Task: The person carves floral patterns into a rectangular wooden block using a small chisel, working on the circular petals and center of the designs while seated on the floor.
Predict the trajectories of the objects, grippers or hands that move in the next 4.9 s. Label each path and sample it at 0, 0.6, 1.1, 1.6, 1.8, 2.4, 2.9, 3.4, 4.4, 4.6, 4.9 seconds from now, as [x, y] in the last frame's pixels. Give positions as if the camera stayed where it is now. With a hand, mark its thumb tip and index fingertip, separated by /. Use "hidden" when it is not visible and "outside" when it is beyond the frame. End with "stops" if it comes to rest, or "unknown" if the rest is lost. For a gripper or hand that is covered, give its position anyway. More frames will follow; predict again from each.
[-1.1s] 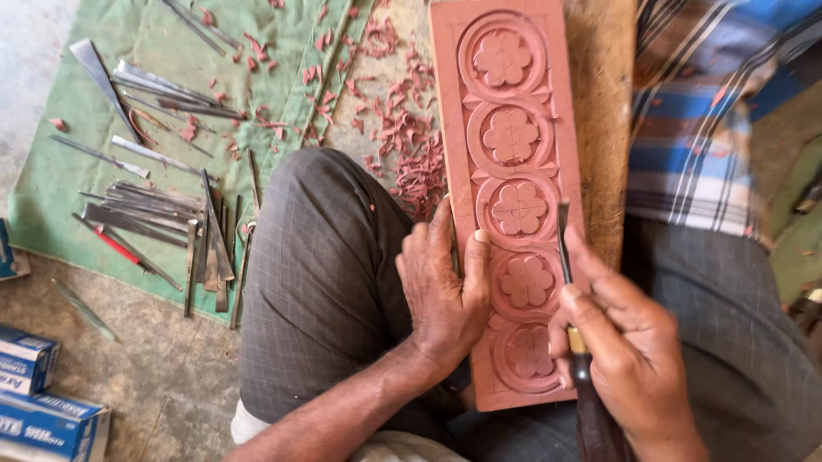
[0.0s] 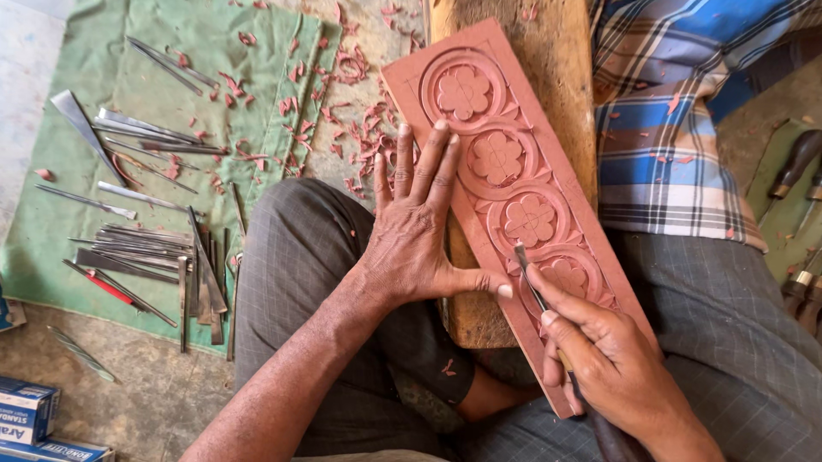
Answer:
carved reddish wooden block: [520, 213] [507, 207] stops
small chisel with dark wooden handle: [572, 359] [589, 348] [557, 352] [576, 338] [588, 354] [575, 348] [559, 282] [593, 354] [589, 338] [579, 353] [569, 351]
left hand: [506, 299]/[451, 138] [510, 271]/[446, 141] [499, 258]/[445, 147] [506, 282]/[446, 149] [510, 274]/[445, 146] [502, 257]/[449, 148] [494, 244]/[444, 150] [515, 281]/[447, 147] [509, 286]/[444, 149] [510, 279]/[445, 149] [505, 268]/[448, 151]
right hand: [548, 324]/[531, 268] [557, 314]/[525, 278] [527, 321]/[510, 274] [546, 295]/[532, 240] [547, 319]/[526, 283] [540, 318]/[518, 277] [544, 246]/[557, 184] [562, 323]/[536, 288] [569, 307]/[546, 263] [550, 331]/[527, 294] [544, 317]/[520, 280]

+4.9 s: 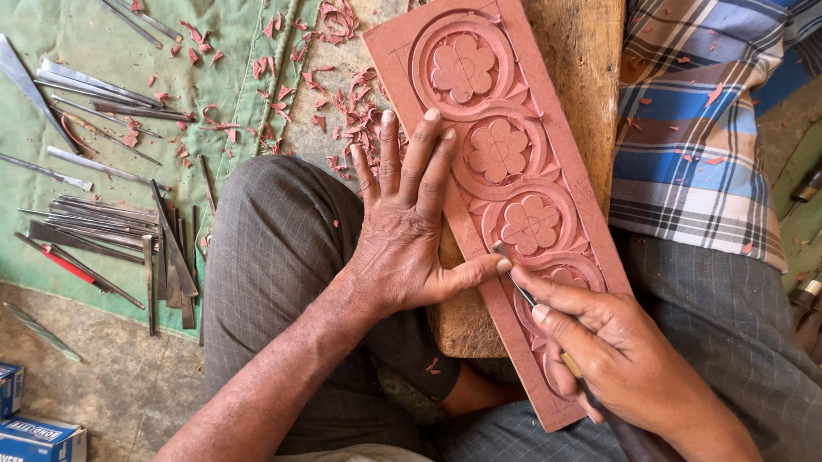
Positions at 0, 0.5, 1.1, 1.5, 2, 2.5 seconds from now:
small chisel with dark wooden handle: [569, 359] [553, 360] [578, 292] [528, 364] [504, 360] [528, 371]
left hand: [505, 269]/[447, 135] [500, 257]/[446, 137] [489, 240]/[444, 133] [499, 273]/[451, 102] [492, 241]/[456, 100] [493, 264]/[445, 111]
right hand: [544, 322]/[520, 279] [528, 320]/[508, 269] [586, 246]/[589, 190] [512, 306]/[503, 261] [489, 301]/[491, 254] [508, 314]/[503, 260]

